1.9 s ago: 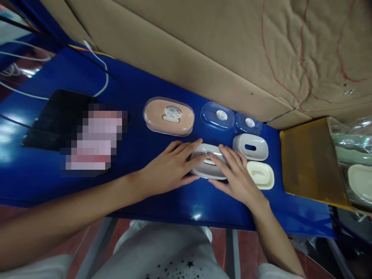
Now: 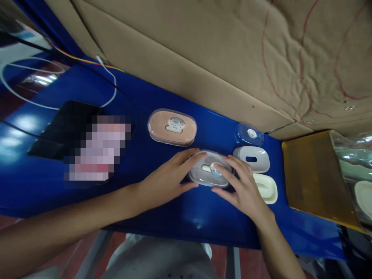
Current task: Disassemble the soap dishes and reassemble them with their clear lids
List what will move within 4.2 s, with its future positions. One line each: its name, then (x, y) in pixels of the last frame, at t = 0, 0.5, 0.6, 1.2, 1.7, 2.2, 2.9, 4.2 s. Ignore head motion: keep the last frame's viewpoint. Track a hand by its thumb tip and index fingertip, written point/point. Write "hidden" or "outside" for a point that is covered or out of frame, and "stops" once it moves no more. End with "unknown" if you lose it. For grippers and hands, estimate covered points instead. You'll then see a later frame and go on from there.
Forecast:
medium clear lid: (210, 167) (209, 168) (209, 167) (219, 143) stops
medium grey slotted soap dish: (209, 169) (208, 170) (207, 169) (218, 145) stops
small grey slotted soap dish: (252, 159) (252, 159) (252, 159) (252, 159) (252, 159) (253, 173) (218, 180) (212, 174)
small cream base tray: (263, 188) (263, 188) (263, 188) (263, 188) (229, 185) (221, 188) hidden hidden
left hand: (195, 181)/(207, 155) (195, 181)/(206, 152) (195, 180)/(206, 152) (199, 187)/(213, 176) (199, 204)/(215, 192) (198, 197)/(214, 187) (198, 190)/(213, 175) (196, 187)/(208, 169)
right hand: (214, 187)/(215, 165) (215, 187)/(213, 166) (216, 186)/(214, 165) (251, 171)/(251, 155) (237, 188)/(232, 171) (257, 189)/(262, 163) (224, 197)/(225, 168) (226, 189)/(223, 171)

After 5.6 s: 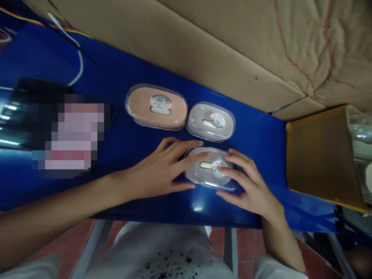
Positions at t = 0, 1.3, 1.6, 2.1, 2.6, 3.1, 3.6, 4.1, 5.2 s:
large clear lid: (156, 105) (156, 105) (156, 105) (158, 105) (171, 125) (173, 150) (187, 117) (181, 107) (176, 103)
peach slotted soap dish: (158, 109) (158, 109) (158, 109) (159, 110) (172, 129) (173, 151) (171, 150) (171, 150) (173, 155)
medium clear lid: (212, 121) (212, 121) (212, 121) (212, 121) (223, 123) (225, 163) (233, 139) (224, 122) (221, 120)
medium grey slotted soap dish: (210, 123) (210, 123) (210, 123) (210, 123) (221, 126) (222, 163) stops
small clear lid: (214, 167) (208, 164) (211, 165) (253, 148) (261, 158) (261, 158) (261, 158) (261, 158) (261, 128)
small grey slotted soap dish: (210, 167) (207, 166) (210, 166) (249, 149) (259, 160) stops
left hand: (193, 179)/(209, 154) (192, 177)/(206, 165) (192, 178)/(206, 164) (170, 134)/(181, 110) (179, 147)/(188, 128) (170, 168)/(185, 151) (189, 136)/(196, 109) (185, 122)/(192, 101) (167, 174)/(177, 158)
right hand: (220, 190)/(217, 170) (216, 185)/(212, 165) (223, 184)/(217, 165) (254, 165)/(259, 148) (227, 152)/(231, 128) (226, 179)/(228, 159) (229, 155)/(231, 129) (229, 137)/(231, 111) (256, 140)/(256, 119)

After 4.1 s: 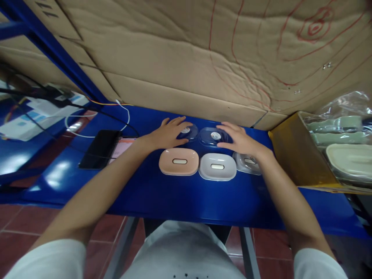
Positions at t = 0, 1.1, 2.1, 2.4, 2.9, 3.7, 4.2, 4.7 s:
peach slotted soap dish: (179, 162) (181, 166) (184, 164) (184, 147) (183, 154) (180, 148) stops
medium grey slotted soap dish: (217, 167) (217, 167) (219, 179) (217, 180) (219, 177) (215, 158) stops
small clear lid: (249, 161) (245, 138) stops
left hand: (187, 141)/(190, 128) (178, 180)/(184, 167) (180, 178)/(187, 164) (184, 158)/(187, 148) (184, 164)/(187, 154) (187, 165)/(194, 155) (194, 179)/(199, 170) (198, 202)/(205, 191)
right hand: (220, 146)/(217, 129) (242, 146)/(240, 132) (218, 194)/(210, 179) (215, 195)/(208, 181) (219, 192)/(210, 177) (242, 168)/(238, 155) (253, 178)/(247, 167) (258, 176)/(254, 166)

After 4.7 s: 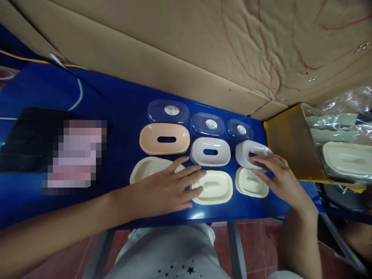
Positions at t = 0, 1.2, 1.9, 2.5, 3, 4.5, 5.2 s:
large clear lid: (169, 113) (169, 113) (169, 113) (169, 113) (169, 113) (164, 160) (167, 159)
peach slotted soap dish: (164, 139) (166, 139) (165, 138) (166, 165) (169, 162) stops
large cream base tray: (155, 174) (159, 178) (163, 170) (163, 170) hidden hidden hidden
small grey slotted soap dish: (253, 156) (246, 153) stops
left hand: (191, 202)/(200, 190) (160, 155)/(171, 136) (162, 149)/(159, 142) (155, 182)/(169, 165) (155, 173)/(170, 165) (164, 173)/(165, 153) (162, 178)/(170, 154)
right hand: (255, 172)/(252, 161) (183, 195)/(172, 190) (196, 179)/(187, 171) (189, 183)/(179, 172) (187, 180)/(179, 169) (191, 180)/(186, 162) (192, 180)/(180, 164)

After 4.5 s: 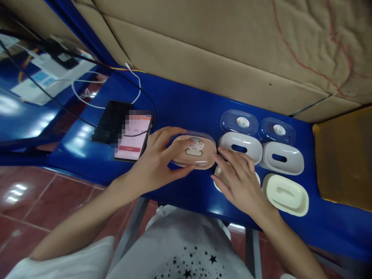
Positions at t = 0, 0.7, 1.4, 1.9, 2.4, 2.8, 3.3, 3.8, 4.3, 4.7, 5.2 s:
large clear lid: (193, 150) (195, 151) (195, 151) (194, 151) (192, 151) (192, 151) (192, 152) (193, 151) (196, 140) (199, 107) (199, 107)
peach slotted soap dish: (193, 153) (195, 153) (195, 153) (194, 153) (192, 153) (192, 154) (192, 155) (193, 153) (195, 143) (199, 111) (199, 111)
medium cream base tray: (238, 182) (238, 182) (238, 182) (238, 182) (238, 182) (238, 182) (238, 182) (238, 182) (238, 182) (238, 182) (225, 164)
left hand: (191, 163)/(194, 144) (188, 167)/(198, 146) (188, 166)/(200, 147) (188, 169)/(193, 144) (185, 169)/(186, 145) (185, 171)/(184, 146) (187, 173)/(180, 150) (186, 172)/(179, 150) (187, 156)/(185, 136) (207, 144)/(214, 127) (213, 175)/(213, 166)
right hand: (214, 175)/(212, 156) (215, 175)/(205, 157) (215, 175)/(205, 156) (214, 174)/(206, 155) (213, 175)/(205, 158) (214, 176)/(204, 158) (212, 176)/(202, 160) (212, 176)/(202, 157) (219, 172)/(215, 150) (249, 165)/(243, 152) (250, 164)/(246, 155)

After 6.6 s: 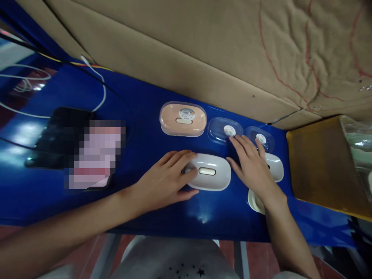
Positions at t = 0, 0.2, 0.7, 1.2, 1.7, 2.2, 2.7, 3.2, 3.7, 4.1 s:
medium clear lid: (225, 131) (229, 149) (209, 163) stops
left hand: (196, 184)/(196, 172) (195, 189)/(195, 175) (194, 180)/(202, 156) (196, 183)/(203, 154) (199, 184)/(202, 148) (197, 184)/(203, 150) (196, 181)/(200, 152) (196, 182)/(197, 162) (196, 182)/(195, 167) (195, 183)/(192, 166)
right hand: (230, 157)/(231, 137) (229, 162)/(235, 140) (224, 180)/(221, 160) (216, 184)/(207, 170) (218, 184)/(203, 175) (219, 184)/(201, 177) (218, 185)/(199, 178) (217, 186)/(200, 178) (215, 183)/(205, 167) (215, 185)/(205, 168)

